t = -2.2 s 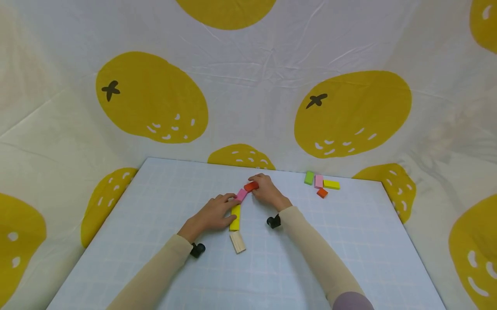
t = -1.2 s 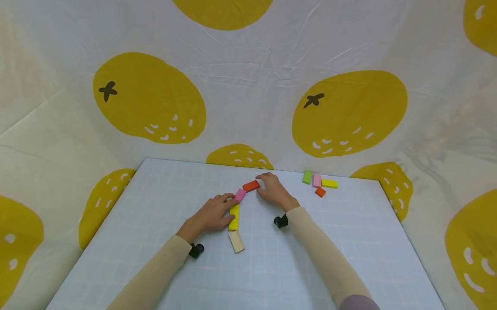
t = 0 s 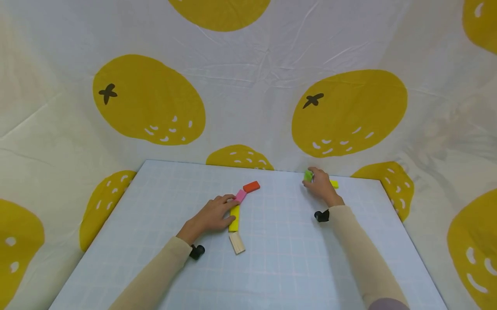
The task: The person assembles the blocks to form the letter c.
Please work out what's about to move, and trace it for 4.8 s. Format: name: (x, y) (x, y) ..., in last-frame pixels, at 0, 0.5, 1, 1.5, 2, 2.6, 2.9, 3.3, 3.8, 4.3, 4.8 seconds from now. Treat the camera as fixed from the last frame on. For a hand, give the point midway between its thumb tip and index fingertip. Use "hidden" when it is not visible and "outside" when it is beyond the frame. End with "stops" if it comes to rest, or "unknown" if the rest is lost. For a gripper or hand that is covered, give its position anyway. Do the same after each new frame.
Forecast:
green rectangular block: (308, 177) (302, 180) (301, 180) (298, 185) (290, 191) (278, 208) (273, 218) (269, 228) (260, 245) (255, 255) (253, 260)
right hand: (306, 176) (300, 180) (300, 179) (297, 185) (291, 193) (278, 210) (273, 221) (269, 232) (259, 249) (252, 260) (251, 265)

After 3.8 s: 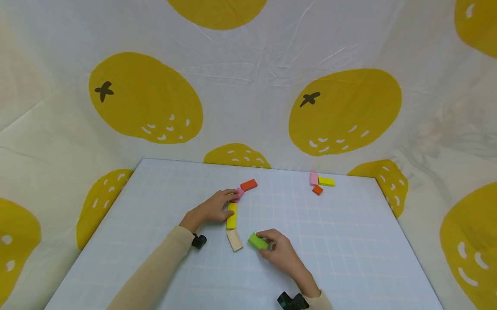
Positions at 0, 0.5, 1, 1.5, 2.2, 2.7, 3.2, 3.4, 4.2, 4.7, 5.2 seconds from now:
green rectangular block: (258, 242) (252, 252) (250, 257) stops
right hand: (256, 247) (249, 258) (248, 262) (249, 265) (247, 262) (247, 260) (247, 260) (247, 259) (254, 252) (266, 241) (279, 229)

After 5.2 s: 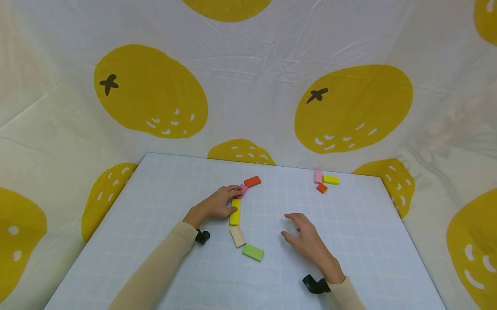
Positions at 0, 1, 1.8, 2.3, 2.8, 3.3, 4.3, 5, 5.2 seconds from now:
yellow rectangular block: (332, 180) (332, 180) (332, 180) (330, 179) (330, 179) (330, 179) (314, 172) (288, 175) (283, 176)
right hand: (283, 227) (317, 191) (335, 177) (331, 178) (329, 180) (330, 179) (313, 172) (287, 176) (281, 177)

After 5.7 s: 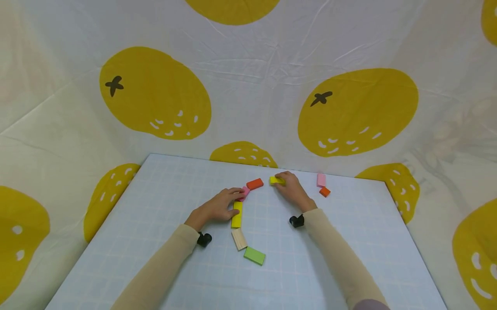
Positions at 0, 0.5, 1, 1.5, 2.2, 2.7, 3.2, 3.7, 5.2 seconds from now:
right hand: (274, 182) (268, 183) (267, 183) (267, 183) (267, 183) (271, 179) (295, 175) (319, 176) (320, 181)

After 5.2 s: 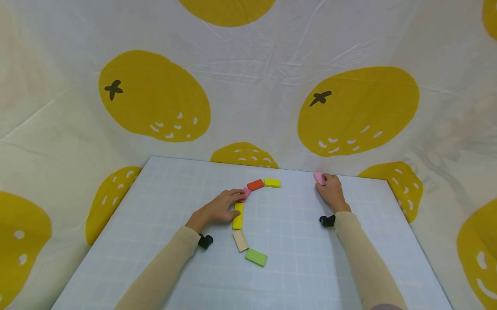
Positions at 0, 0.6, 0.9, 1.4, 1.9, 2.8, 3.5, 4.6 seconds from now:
light pink rectangular block: (319, 178) (317, 179) (312, 184) (299, 202) (292, 221) (284, 253) (279, 259) hidden
right hand: (321, 180) (318, 181) (314, 185) (301, 204) (292, 224) (283, 259) (279, 264) unknown

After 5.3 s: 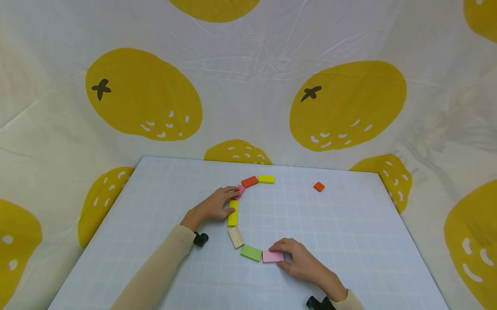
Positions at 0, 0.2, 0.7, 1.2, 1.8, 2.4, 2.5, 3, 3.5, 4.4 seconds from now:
small red-orange square block: hidden hidden hidden hidden (318, 187) (318, 189) (318, 190) (317, 195) (317, 203) (309, 220)
right hand: (272, 261) (272, 261) (276, 245) (300, 204) (321, 187) (319, 191) (318, 192) (317, 197) (317, 204) (308, 221)

